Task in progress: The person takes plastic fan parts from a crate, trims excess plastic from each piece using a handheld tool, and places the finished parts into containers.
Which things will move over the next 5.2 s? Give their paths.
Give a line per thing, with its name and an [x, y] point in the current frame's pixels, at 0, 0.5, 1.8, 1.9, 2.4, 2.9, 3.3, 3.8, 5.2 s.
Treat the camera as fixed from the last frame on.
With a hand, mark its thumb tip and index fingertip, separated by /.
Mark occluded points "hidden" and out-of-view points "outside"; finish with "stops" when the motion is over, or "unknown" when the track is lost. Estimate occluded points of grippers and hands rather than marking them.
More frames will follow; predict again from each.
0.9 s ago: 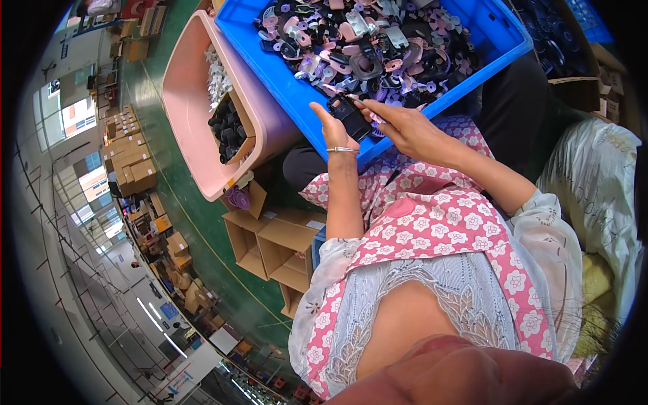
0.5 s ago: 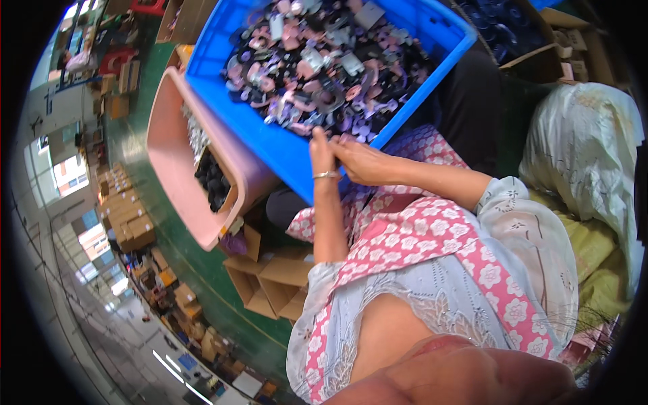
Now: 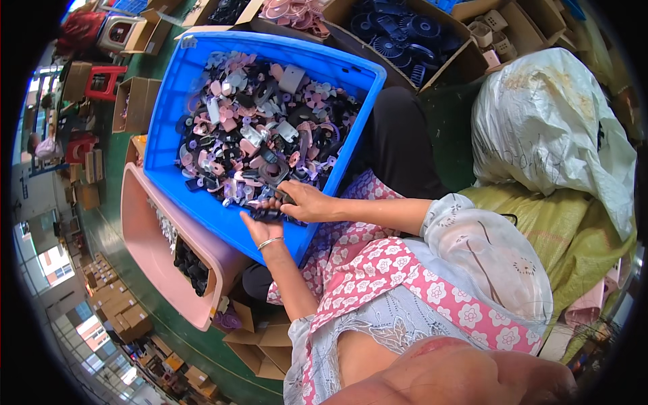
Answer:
trimming knife with dark handle: [280, 193] [276, 180] [283, 99] [271, 104] [283, 155] [282, 170] [316, 217] [285, 175] [287, 206]
black rectangular plastic part: [266, 214] [277, 194] hidden hidden hidden hidden hidden hidden hidden
round purple fan grille: hidden hidden hidden hidden [295, 186] [295, 186] [295, 186] [294, 194] [283, 223]
left hand: [239, 209]/[258, 203] [249, 192]/[266, 173] [281, 186]/[287, 184] [284, 185]/[286, 183] [313, 198]/[304, 192] [323, 204]/[318, 195] [328, 207]/[320, 196] [317, 210]/[315, 206] [284, 221]/[278, 219]
right hand: [282, 215]/[278, 199] [295, 205]/[286, 187] [284, 107]/[291, 103] [274, 110]/[278, 106] [292, 155]/[282, 154] [292, 166]/[280, 168] [320, 210]/[310, 216] [292, 185]/[297, 181] [285, 219]/[291, 203]

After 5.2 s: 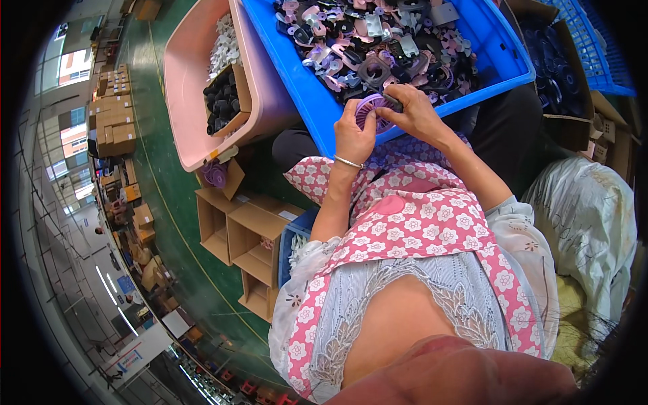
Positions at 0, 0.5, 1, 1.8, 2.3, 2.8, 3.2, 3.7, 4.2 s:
trimming knife with dark handle: [390, 101] [406, 97] [387, 96] [396, 99] [398, 94] [400, 91] [381, 99] [382, 103] [400, 91]
round purple fan grille: [374, 112] [376, 98] [375, 112] [376, 115] [375, 111] [373, 111] [376, 115] [377, 113] [377, 109]
right hand: [379, 110]/[393, 102] [382, 97]/[385, 98] [375, 112]/[381, 97] [379, 114]/[393, 109] [380, 109]/[386, 94] [382, 107]/[389, 98] [378, 117]/[381, 100] [385, 114]/[391, 102] [385, 108]/[387, 98]

